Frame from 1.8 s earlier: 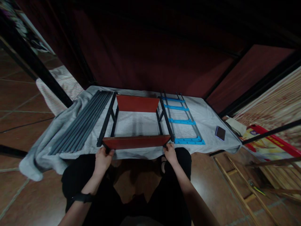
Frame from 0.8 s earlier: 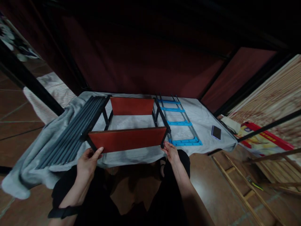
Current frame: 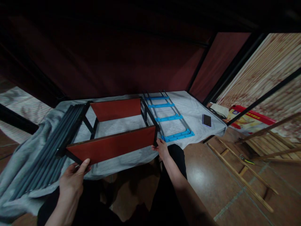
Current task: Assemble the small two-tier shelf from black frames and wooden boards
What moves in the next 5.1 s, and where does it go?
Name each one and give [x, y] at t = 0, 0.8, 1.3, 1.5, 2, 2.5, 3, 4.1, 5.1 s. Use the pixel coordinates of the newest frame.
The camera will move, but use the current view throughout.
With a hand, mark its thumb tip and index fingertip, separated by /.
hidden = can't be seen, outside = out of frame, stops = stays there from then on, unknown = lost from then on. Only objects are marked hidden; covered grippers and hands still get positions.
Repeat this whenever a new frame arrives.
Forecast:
left hand: [90, 160]/[84, 162] [91, 160]/[85, 163] [91, 162]/[85, 162] [91, 162]/[85, 163] [91, 162]/[86, 163] [92, 162]/[85, 164] [92, 162]/[85, 164] [92, 162]/[88, 163] [80, 172]/[78, 171]
right hand: [157, 138]/[156, 140] [158, 139]/[157, 142] [157, 140]/[157, 143] [157, 140]/[157, 142] [157, 141]/[157, 143] [157, 142]/[157, 141] [157, 141]/[157, 142] [156, 142]/[156, 142] [156, 144]/[157, 142]

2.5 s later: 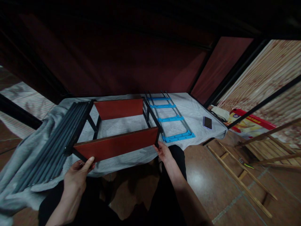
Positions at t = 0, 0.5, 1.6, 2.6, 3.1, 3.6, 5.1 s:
two-tier wooden shelf with black frames: [121, 124] [121, 125] [120, 125] [121, 127] [120, 128] [120, 129] [118, 130]
left hand: [94, 159]/[88, 161] [95, 159]/[88, 160] [95, 159]/[90, 159] [83, 168]/[81, 167] unknown

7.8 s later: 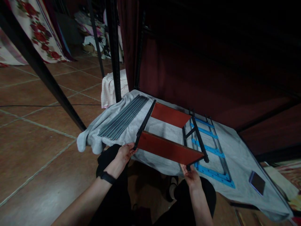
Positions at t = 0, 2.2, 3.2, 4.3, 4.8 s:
right hand: [189, 166]/[189, 162] [189, 167]/[190, 166] [203, 139]/[201, 137] [195, 115]/[194, 118] [194, 115]/[194, 118]

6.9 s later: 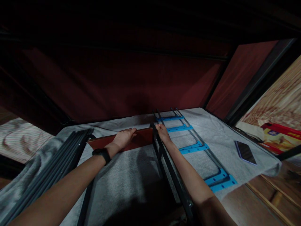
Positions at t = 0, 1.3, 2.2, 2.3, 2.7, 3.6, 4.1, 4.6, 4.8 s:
two-tier wooden shelf with black frames: [130, 174] [127, 176] stops
left hand: [135, 135]/[135, 134] [83, 144]/[82, 146] [81, 144]/[79, 143] [81, 144]/[78, 144] [82, 144]/[79, 144] [82, 144]/[79, 144] [82, 144]/[80, 144] [83, 144]/[82, 143] [84, 145]/[83, 143]

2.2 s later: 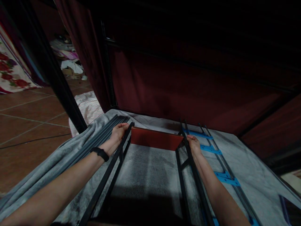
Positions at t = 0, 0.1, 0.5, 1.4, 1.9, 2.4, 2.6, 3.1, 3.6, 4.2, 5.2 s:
two-tier wooden shelf with black frames: [151, 171] [151, 171] [151, 171] [151, 171] [151, 172] [151, 171] [150, 170] [149, 169] [151, 174] [163, 162] [160, 162]
left hand: [129, 126]/[127, 125] [129, 126]/[127, 125] [129, 126]/[127, 125] [129, 127]/[127, 125] [129, 127]/[127, 126] [129, 127]/[129, 126] [129, 127]/[129, 126] [134, 124]/[134, 126] [133, 118]/[132, 118] [116, 74]/[118, 84] [100, 143]/[111, 146]
right hand: [186, 138]/[187, 137] [186, 137]/[187, 137] [186, 137]/[187, 137] [185, 136]/[187, 137] [186, 135]/[187, 136] [186, 136]/[187, 135] [186, 136]/[187, 135] [186, 134]/[184, 138] [197, 132]/[195, 136] [281, 116]/[254, 124] [294, 175]/[248, 162]

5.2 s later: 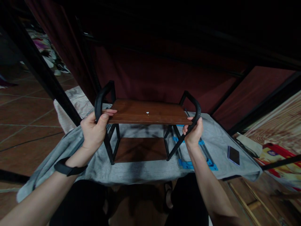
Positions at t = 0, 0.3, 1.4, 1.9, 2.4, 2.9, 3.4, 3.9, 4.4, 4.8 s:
two-tier wooden shelf with black frames: [145, 130] [146, 134] [148, 136] [142, 137] [144, 139] stops
left hand: [108, 114]/[114, 116] [106, 118]/[112, 121] [108, 125]/[111, 121] [94, 122]/[94, 116] [89, 124]/[96, 117] [85, 124]/[85, 127] [85, 126]/[85, 127] [85, 128]/[84, 129] [84, 129]/[87, 126] [87, 129]/[87, 128]
right hand: [202, 119]/[189, 119] [205, 124]/[192, 124] [208, 132]/[203, 129] [198, 131]/[195, 134] [199, 134]/[196, 132] [199, 133]/[197, 133] [200, 133]/[198, 134] [199, 134]/[197, 139] [198, 131]/[196, 139] [200, 132]/[198, 138]

